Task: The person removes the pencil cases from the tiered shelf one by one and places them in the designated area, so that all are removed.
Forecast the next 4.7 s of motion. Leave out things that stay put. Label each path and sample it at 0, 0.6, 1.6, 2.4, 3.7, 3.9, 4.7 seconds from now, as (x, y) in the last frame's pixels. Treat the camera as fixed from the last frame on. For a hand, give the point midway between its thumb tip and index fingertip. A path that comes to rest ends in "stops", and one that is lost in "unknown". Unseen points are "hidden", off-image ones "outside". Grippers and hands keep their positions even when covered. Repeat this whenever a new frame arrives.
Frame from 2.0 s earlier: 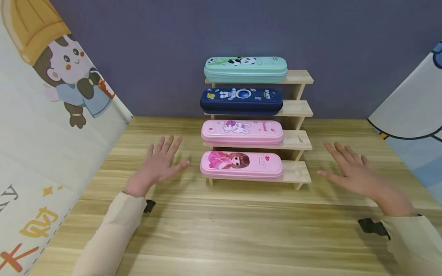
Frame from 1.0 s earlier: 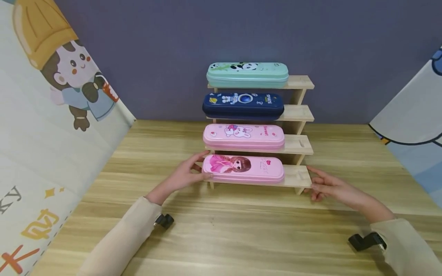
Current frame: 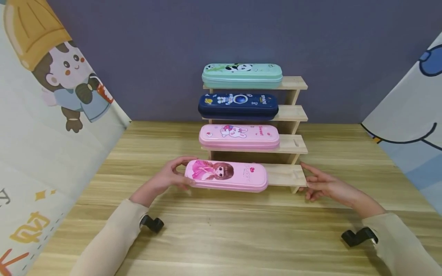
pink pencil case with girl picture: (227, 176) (214, 175) (169, 132) (144, 122) (119, 136) (116, 139) (118, 142)
left hand: (197, 171) (181, 175) (142, 155) (126, 146) (108, 149) (106, 150) (105, 153)

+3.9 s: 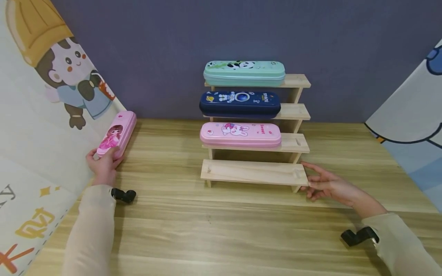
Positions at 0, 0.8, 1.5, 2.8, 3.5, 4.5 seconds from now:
left hand: (108, 147) (107, 150) (98, 150) (192, 127) (208, 130) (205, 138)

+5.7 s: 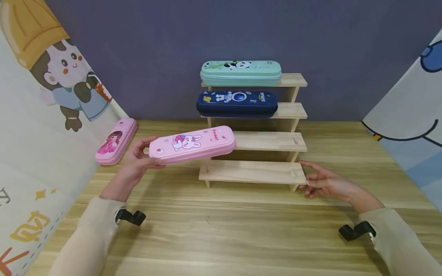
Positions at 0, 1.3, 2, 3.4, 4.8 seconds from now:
pink pencil case with bunny picture: (192, 145) (157, 140) (146, 142) (140, 140) (140, 141)
left hand: (160, 149) (132, 153) (129, 152) (127, 154) (144, 127)

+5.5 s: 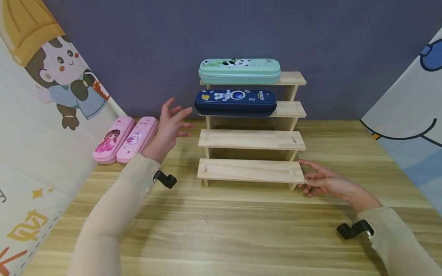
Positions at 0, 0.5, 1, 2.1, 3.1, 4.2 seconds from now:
navy astronaut pencil case: (235, 102) (235, 102) (236, 103) (230, 110) (202, 112) (167, 116)
left hand: (182, 102) (202, 94) (206, 93) (202, 108) (175, 122) (149, 132)

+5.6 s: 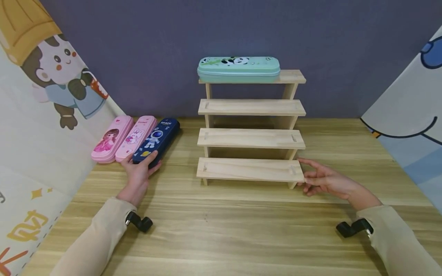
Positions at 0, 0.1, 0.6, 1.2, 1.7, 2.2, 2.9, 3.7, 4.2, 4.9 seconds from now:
left hand: (144, 152) (144, 153) (143, 157) (146, 157) (145, 158) (139, 156) (144, 126) (178, 88) (199, 69) (206, 58)

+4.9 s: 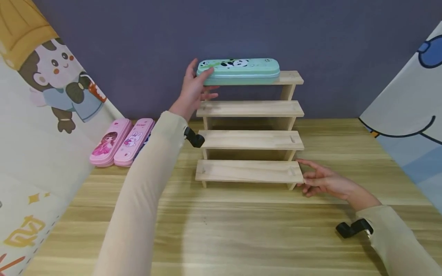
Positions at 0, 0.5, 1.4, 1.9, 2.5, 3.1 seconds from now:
mint green panda pencil case: (238, 71) (237, 77) (217, 77) (205, 80) (182, 87) (167, 106)
left hand: (204, 60) (209, 73) (193, 87) (182, 93) (162, 106) (152, 125)

